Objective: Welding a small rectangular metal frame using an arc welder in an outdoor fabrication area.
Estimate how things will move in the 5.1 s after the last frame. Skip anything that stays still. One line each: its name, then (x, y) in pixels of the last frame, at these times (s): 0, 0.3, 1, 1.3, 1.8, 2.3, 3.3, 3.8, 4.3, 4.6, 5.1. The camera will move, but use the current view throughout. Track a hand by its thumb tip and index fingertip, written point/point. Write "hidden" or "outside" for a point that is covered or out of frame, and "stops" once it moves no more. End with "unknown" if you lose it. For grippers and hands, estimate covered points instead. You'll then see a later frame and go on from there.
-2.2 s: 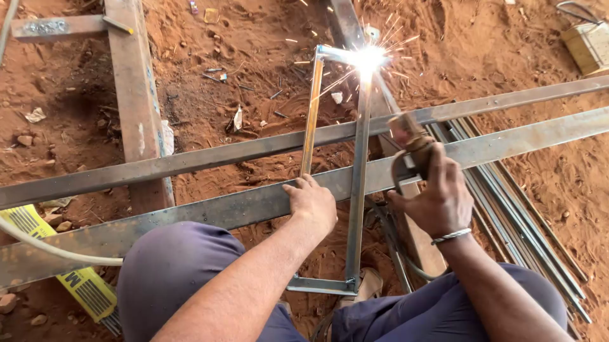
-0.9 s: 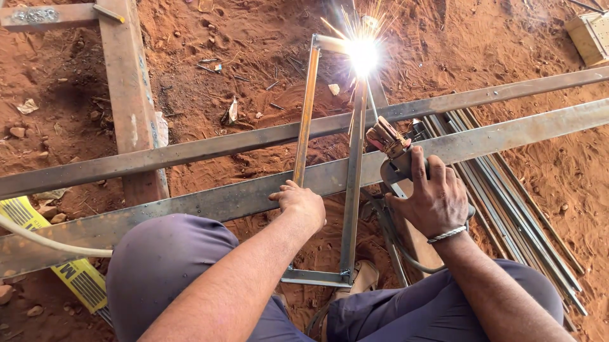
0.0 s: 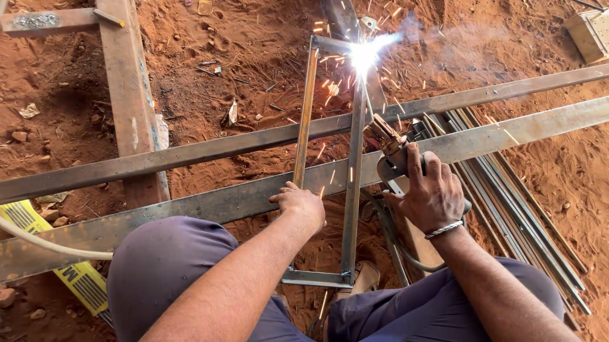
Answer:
welding electrode holder with rod: (402, 154) (402, 153) (405, 152) (405, 153) (403, 138) (390, 139) (385, 138) (386, 138) (386, 137) (414, 116) (479, 119)
left hand: (321, 223)/(303, 195) (321, 224)/(303, 199) (322, 225)/(303, 199) (323, 226)/(303, 199) (322, 227)/(301, 198) (324, 227)/(301, 198) (323, 228)/(303, 200) (323, 228)/(303, 199) (311, 213)/(298, 195) (293, 171)/(313, 150) (287, 178)/(289, 173)
right hand: (385, 196)/(412, 142) (385, 196)/(413, 141) (386, 194)/(416, 140) (385, 194)/(416, 140) (387, 179)/(419, 123) (378, 176)/(404, 122) (375, 178)/(399, 121) (376, 177)/(400, 121) (377, 177)/(399, 122) (378, 162)/(430, 103) (415, 153)/(510, 107)

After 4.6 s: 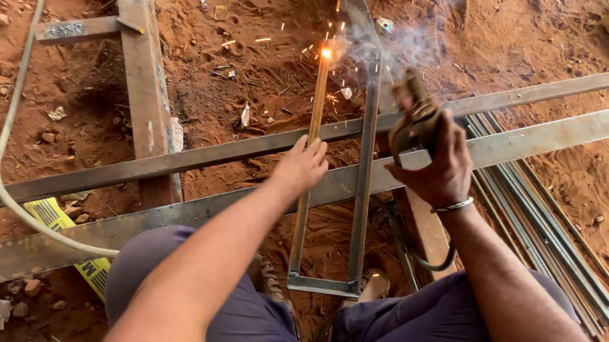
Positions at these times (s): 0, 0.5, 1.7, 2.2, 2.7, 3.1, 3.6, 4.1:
rectangular metal frame: (338, 171) (335, 178) (330, 182) (338, 179) (334, 179) stops
welding electrode holder with rod: (425, 123) (495, 128) (527, 143) (406, 146) (395, 140) (395, 136) (392, 133) (394, 131)
left hand: (302, 176)/(323, 156) (296, 184)/(298, 178) (361, 183)/(357, 182) (315, 217)/(314, 201) (322, 210)/(304, 161) stops
right hand: (388, 169)/(442, 110) (426, 161)/(529, 116) (474, 163)/(551, 137) (391, 160)/(414, 126) (378, 155)/(408, 123) (376, 156)/(410, 121) (370, 157)/(415, 117) (373, 154)/(415, 113)

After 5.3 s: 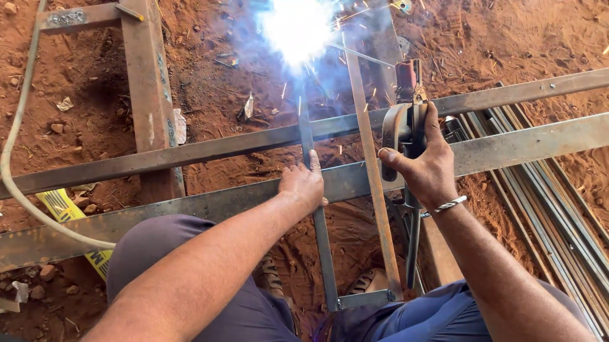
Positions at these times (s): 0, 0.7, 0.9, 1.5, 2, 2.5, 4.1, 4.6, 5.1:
rectangular metal frame: (343, 169) (341, 169) (342, 169) (341, 170) (339, 169) (339, 170) (343, 154) (295, 90) (369, 1)
welding electrode holder with rod: (407, 125) (377, 133) (374, 134) (369, 138) (356, 141) (355, 140) (581, 110) outside outside
left hand: (327, 205)/(308, 150) (326, 205)/(309, 152) (326, 205)/(309, 152) (326, 204)/(310, 151) (327, 206)/(308, 151) (327, 205)/(309, 151) (325, 171)/(325, 168) (310, 149)/(289, 126) (359, 44)/(337, 45)
right hand: (382, 153)/(433, 104) (369, 179)/(390, 116) (368, 179)/(384, 117) (363, 184)/(376, 121) (358, 185)/(357, 124) (354, 187)/(357, 121) (491, 148)/outside unknown

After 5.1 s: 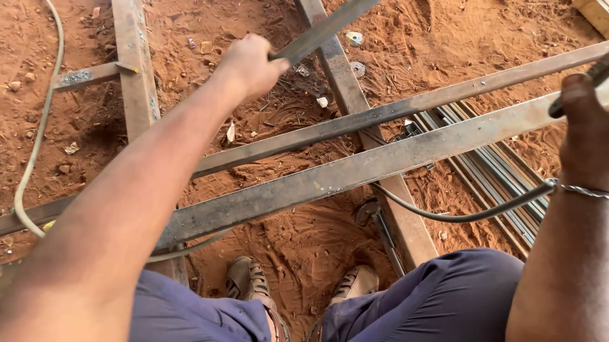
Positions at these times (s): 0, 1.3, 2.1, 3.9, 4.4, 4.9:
rectangular metal frame: (304, 40) (297, 175) (304, 156) outside outside hidden
rectangular metal frame: hidden hidden hidden outside outside (240, 11)
welding electrode holder with rod: (588, 84) (483, 73) (564, 83) hidden (504, 81) (567, 75)
left hand: (287, 68)/(273, 72) (325, 153)/(319, 154) (320, 111)/(315, 116) outside outside (249, 15)/outside
right hand: (569, 96)/(569, 99) (432, 111)/(522, 60) (523, 106)/(568, 79) unknown

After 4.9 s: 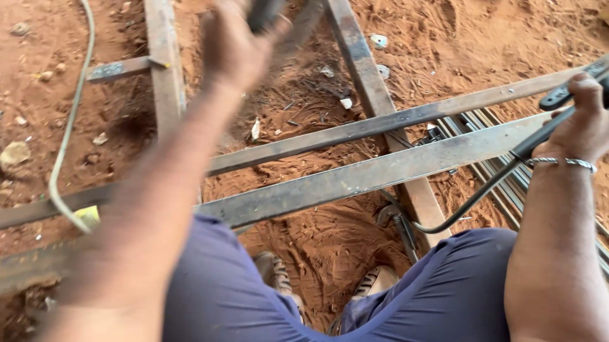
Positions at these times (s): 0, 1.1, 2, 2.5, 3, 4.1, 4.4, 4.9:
rectangular metal frame: (281, 19) (353, 163) (342, 159) stops
welding electrode holder with rod: (585, 90) (512, 87) (396, 115) (397, 112) (400, 109) (401, 106) (400, 106) (404, 91)
left hand: (288, 23)/outside (335, 170)/(315, 165) (313, 193)/(315, 162) (315, 192)/(316, 164) (314, 193)/(315, 164) (313, 193)/(315, 163) (313, 194)/(314, 163) (311, 198)/(315, 166)
right hand: (573, 88)/(579, 78) (493, 95)/(521, 71) (380, 123)/(396, 105) (380, 124)/(398, 104) (386, 118)/(399, 102) (387, 115)/(399, 98) (387, 114)/(398, 98) (397, 112)/(429, 72)

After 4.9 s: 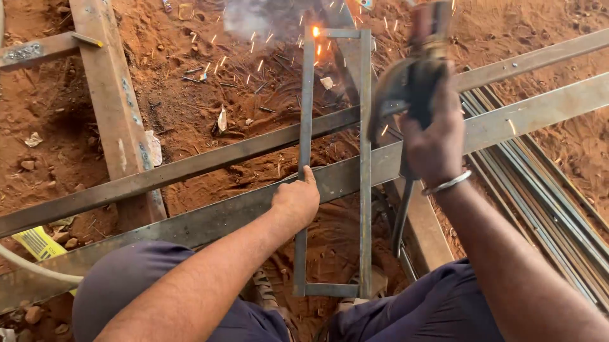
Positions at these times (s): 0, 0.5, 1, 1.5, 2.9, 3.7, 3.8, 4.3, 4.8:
rectangular metal frame: (335, 161) (332, 163) (333, 163) (333, 162) (335, 161) (335, 165) (333, 167) (329, 167) (315, 163)
welding electrode holder with rod: (419, 85) (350, 120) (347, 121) (341, 120) (333, 116) (366, 84) (383, 80) (436, 74) (438, 73)
left hand: (301, 206)/(305, 167) (298, 207)/(302, 168) (299, 208)/(302, 168) (298, 208)/(302, 168) (302, 204)/(304, 167) (316, 171)/(300, 170) (313, 168)/(300, 168) (311, 163)/(297, 163) (305, 143)/(292, 144)
right hand: (408, 113)/(454, 62) (368, 156)/(350, 109) (366, 152)/(348, 109) (353, 151)/(344, 106) (344, 149)/(343, 102) (368, 125)/(390, 71) (383, 123)/(414, 64) (424, 113)/(473, 54) (424, 116)/(472, 54)

